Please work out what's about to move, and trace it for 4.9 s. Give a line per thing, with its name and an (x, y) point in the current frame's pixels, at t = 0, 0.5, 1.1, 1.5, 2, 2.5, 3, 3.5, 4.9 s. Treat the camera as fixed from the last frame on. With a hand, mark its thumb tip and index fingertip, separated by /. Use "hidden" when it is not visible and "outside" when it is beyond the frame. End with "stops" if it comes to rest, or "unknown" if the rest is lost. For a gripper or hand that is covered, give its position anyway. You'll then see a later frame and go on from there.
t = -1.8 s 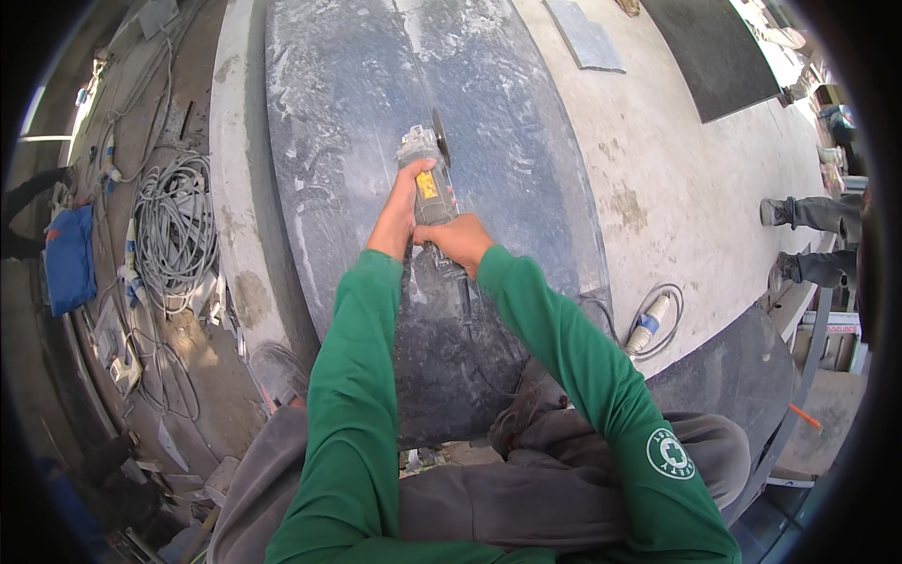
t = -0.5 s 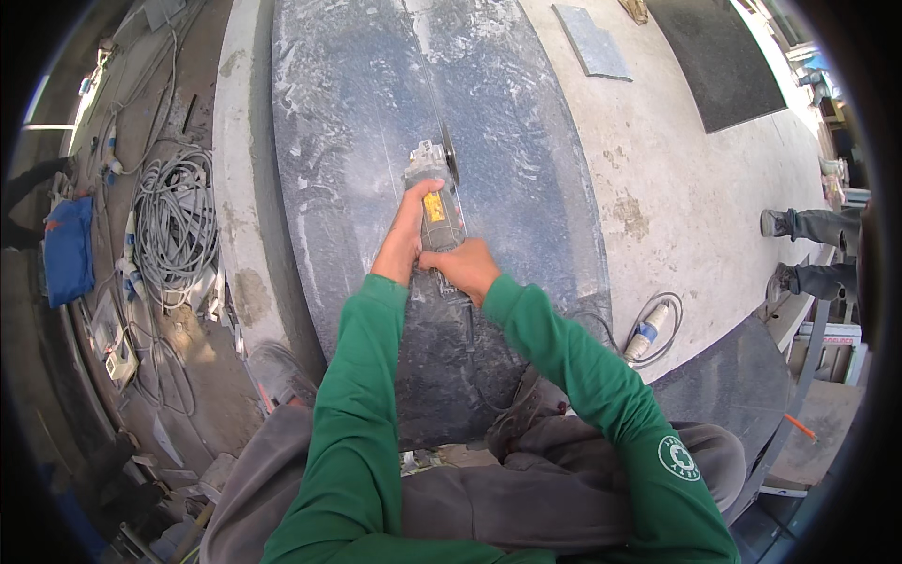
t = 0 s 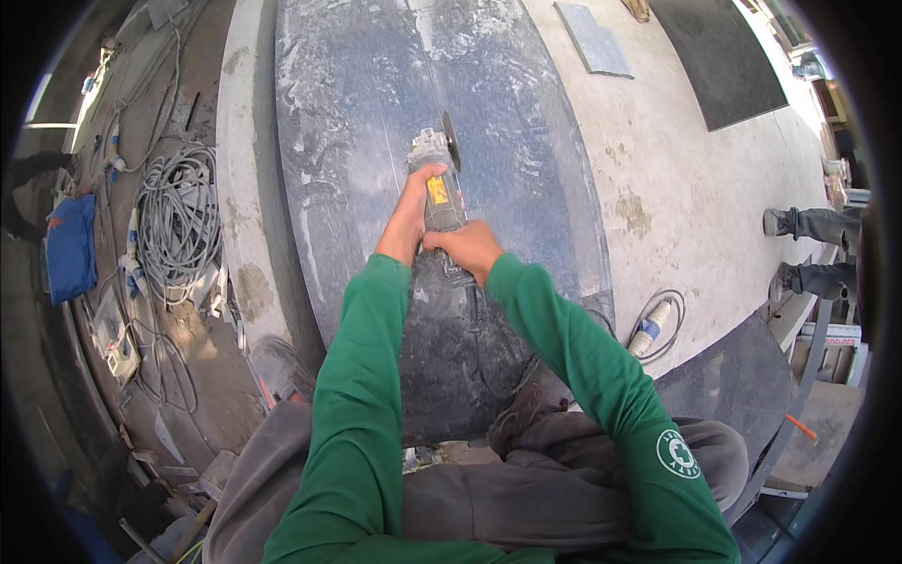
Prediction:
grey angle grinder with yellow label: (440, 196) (442, 208) (438, 187) (440, 190) (438, 208) (441, 217) (437, 186) (437, 191) (438, 198)
left hand: (442, 163)/(450, 176) (445, 176)/(453, 188) (439, 157)/(447, 171) (441, 159)/(449, 173) (441, 175)/(450, 188) (443, 184)/(452, 196) (439, 158)/(446, 172) (438, 161)/(447, 174) (439, 166)/(447, 178)
right hand: (426, 242)/(432, 238) (431, 258)/(435, 252) (422, 234)/(428, 231) (426, 238)/(430, 233) (428, 256)/(433, 248) (429, 267)/(432, 258) (425, 234)/(429, 232) (424, 238)/(429, 236) (425, 244)/(430, 241)

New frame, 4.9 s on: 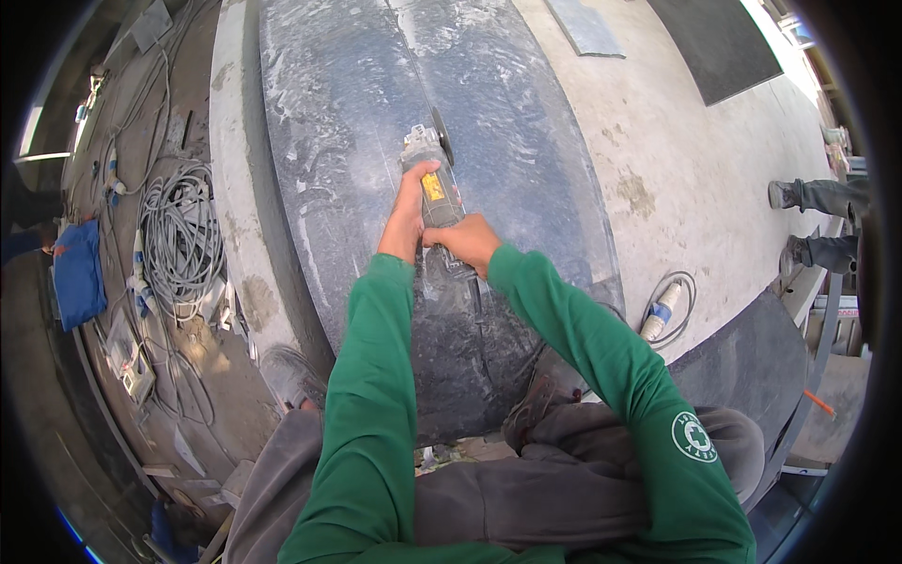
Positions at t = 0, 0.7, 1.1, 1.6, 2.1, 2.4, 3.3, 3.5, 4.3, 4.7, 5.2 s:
grey angle grinder with yellow label: (435, 193) (437, 201) (440, 215) (446, 224) (439, 195) (446, 222) (443, 218) (444, 219) (439, 202) (441, 209) (443, 216)
left hand: (434, 161)/(443, 172) (437, 169)/(446, 180) (440, 181)/(451, 192) (444, 191)/(454, 201) (437, 164)/(447, 177) (444, 187)/(456, 199) (443, 185)/(453, 195) (443, 187)/(453, 197) (438, 170)/(449, 183) (440, 176)/(451, 189) (442, 182)/(453, 194)
right hand: (425, 240)/(431, 237) (428, 249)/(434, 243) (435, 265)/(438, 258) (439, 277)/(442, 268) (427, 245)/(431, 239) (436, 274)/(441, 265) (435, 270)/(439, 262) (436, 272)/(440, 264) (429, 251)/(433, 244) (431, 259)/(435, 251) (434, 267)/(438, 258)

